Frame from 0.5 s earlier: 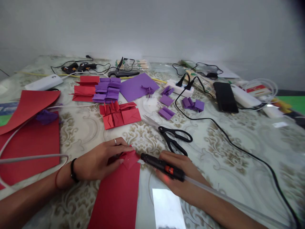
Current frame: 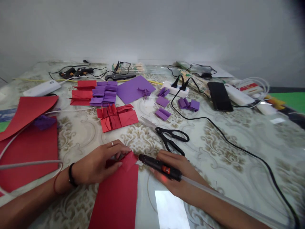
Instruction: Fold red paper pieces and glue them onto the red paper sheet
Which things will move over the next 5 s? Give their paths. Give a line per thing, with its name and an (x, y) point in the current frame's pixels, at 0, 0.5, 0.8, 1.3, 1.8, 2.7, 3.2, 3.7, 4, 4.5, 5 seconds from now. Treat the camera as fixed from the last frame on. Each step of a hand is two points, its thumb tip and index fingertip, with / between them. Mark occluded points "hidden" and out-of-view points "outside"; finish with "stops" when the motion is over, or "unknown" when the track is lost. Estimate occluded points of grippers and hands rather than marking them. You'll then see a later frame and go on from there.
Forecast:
black hot glue pen: (160, 167) (161, 162) (160, 162) (160, 162) (162, 160) (162, 161) (161, 160) (161, 160) (162, 160) (162, 160) (165, 160)
left hand: (121, 162)/(133, 151) (121, 166)/(136, 155) (123, 165)/(138, 156) (124, 164)/(137, 161) (123, 165)/(138, 161) (121, 166)/(126, 172) (124, 163)/(128, 159) (119, 158)/(128, 163) (125, 172)/(128, 167) (121, 161)/(129, 163) (122, 163)/(125, 163)
right hand: (154, 167)/(164, 175) (151, 162)/(160, 170) (151, 162)/(160, 170) (151, 162)/(161, 170) (152, 160)/(161, 168) (152, 160)/(161, 168) (152, 160)/(161, 168) (152, 160)/(160, 167) (152, 160)/(160, 167) (152, 160)/(162, 168) (155, 157)/(165, 167)

